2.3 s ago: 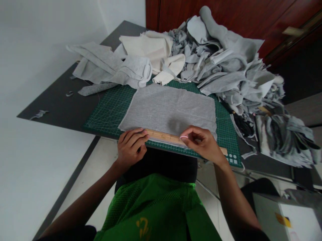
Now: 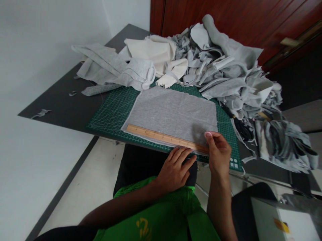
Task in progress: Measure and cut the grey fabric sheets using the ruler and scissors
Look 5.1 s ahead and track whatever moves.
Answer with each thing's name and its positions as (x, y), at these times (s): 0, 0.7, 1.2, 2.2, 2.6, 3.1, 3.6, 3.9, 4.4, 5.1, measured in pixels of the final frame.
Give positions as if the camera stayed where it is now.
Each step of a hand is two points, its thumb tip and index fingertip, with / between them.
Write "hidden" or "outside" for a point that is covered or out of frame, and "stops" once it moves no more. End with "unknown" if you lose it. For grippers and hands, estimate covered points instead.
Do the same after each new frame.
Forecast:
wooden ruler: (168, 139) (162, 136) (161, 138) (159, 137) (153, 136) (160, 140) stops
pink tailor's chalk: (208, 135) (203, 134) (201, 135) (198, 137) (175, 134) (138, 134) (139, 136) (152, 139) (156, 141) (139, 135)
left hand: (186, 169)/(196, 158) (186, 169)/(196, 158) (134, 130)/(140, 121) (123, 129)/(130, 125) (121, 131)/(130, 132) (121, 131)/(130, 131) (120, 130)/(130, 134) (120, 130)/(129, 134) (122, 130)/(129, 127) (121, 130)/(129, 124)
right hand: (207, 134)/(206, 135) (202, 133)/(200, 135) (199, 133)/(199, 134) (196, 137)/(196, 138) (173, 135)/(173, 136) (137, 136)/(137, 138) (140, 137)/(137, 139) (153, 140)/(151, 142) (157, 141)/(154, 143) (138, 136)/(136, 139)

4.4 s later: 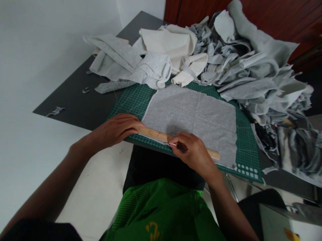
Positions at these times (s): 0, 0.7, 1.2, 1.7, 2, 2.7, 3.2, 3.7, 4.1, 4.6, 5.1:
wooden ruler: (174, 141) (176, 143) (177, 143) (176, 142) (177, 143) (177, 143) (178, 145) (173, 140) (171, 137) (159, 122) (154, 94)
pink tailor's chalk: (173, 145) (154, 138) (154, 139) (159, 140) (150, 138) (139, 133) (145, 135) (263, 143) (267, 146) (269, 149) (270, 150)
black scissors: (264, 134) (264, 134) (264, 134) (264, 134) (264, 134) (264, 134) (264, 134) (264, 134) (264, 134) (264, 134) (255, 129)
left hand: (137, 131)/(144, 128) (137, 132)/(144, 125) (136, 133)/(146, 126) (136, 132)/(144, 126) (135, 132)/(144, 127) (136, 132)/(140, 130) (135, 131)/(144, 126) (137, 133)/(146, 123) (137, 127)/(144, 119) (126, 115)/(134, 111) (123, 100)/(126, 97)
right hand: (174, 145)/(170, 147) (154, 138)/(152, 141) (155, 140)/(154, 143) (158, 141)/(158, 143) (151, 138)/(150, 141) (139, 133)/(138, 136) (144, 136)/(143, 138) (249, 141)/(248, 142) (260, 144)/(255, 142) (268, 144)/(263, 138) (256, 136)/(253, 133)

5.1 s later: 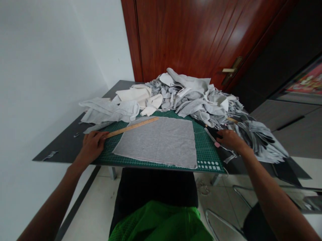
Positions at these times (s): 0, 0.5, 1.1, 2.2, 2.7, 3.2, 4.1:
black scissors: (214, 132) (223, 130) (225, 163) hidden hidden (231, 190) (218, 182)
left hand: (105, 137)/(109, 134) (121, 144)/(127, 142) (193, 172)/(196, 171) (199, 170)/(200, 181) (199, 172)/(201, 187) (200, 173)/(202, 189) (202, 174)/(205, 192)
right hand: (218, 137)/(216, 136) (232, 139)/(231, 136) (223, 181)/(224, 185) unknown

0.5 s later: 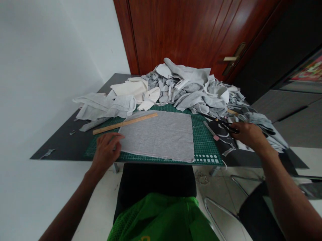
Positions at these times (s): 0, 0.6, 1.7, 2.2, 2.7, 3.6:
black scissors: (221, 123) (222, 156) hidden hidden (228, 182) (215, 175)
left hand: (118, 140)/(124, 138) (191, 166)/(194, 164) (196, 164)/(198, 174) (196, 165)/(199, 180) (198, 166)/(199, 181) (200, 167)/(202, 184)
right hand: (231, 132)/(230, 128) (220, 174)/(221, 177) unknown

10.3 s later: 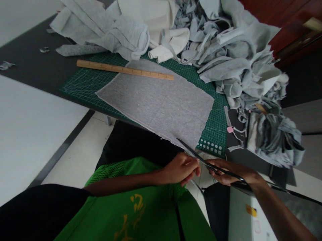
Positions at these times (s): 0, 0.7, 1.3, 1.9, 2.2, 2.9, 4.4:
black scissors: (207, 165) (204, 162) (205, 162) (206, 162) (206, 162) (203, 160) (202, 160)
left hand: (200, 163)/(196, 176) (200, 166)/(198, 180) (201, 167)/(198, 182) (200, 168)/(198, 183) (200, 168)/(197, 183) (175, 146)/(168, 160) (175, 146)/(171, 158)
right hand: (220, 180)/(214, 176) (214, 176)/(209, 173) (215, 176)/(211, 172) (216, 176)/(214, 173) (216, 176)/(213, 173) (213, 174)/(209, 171) (210, 174)/(207, 172)

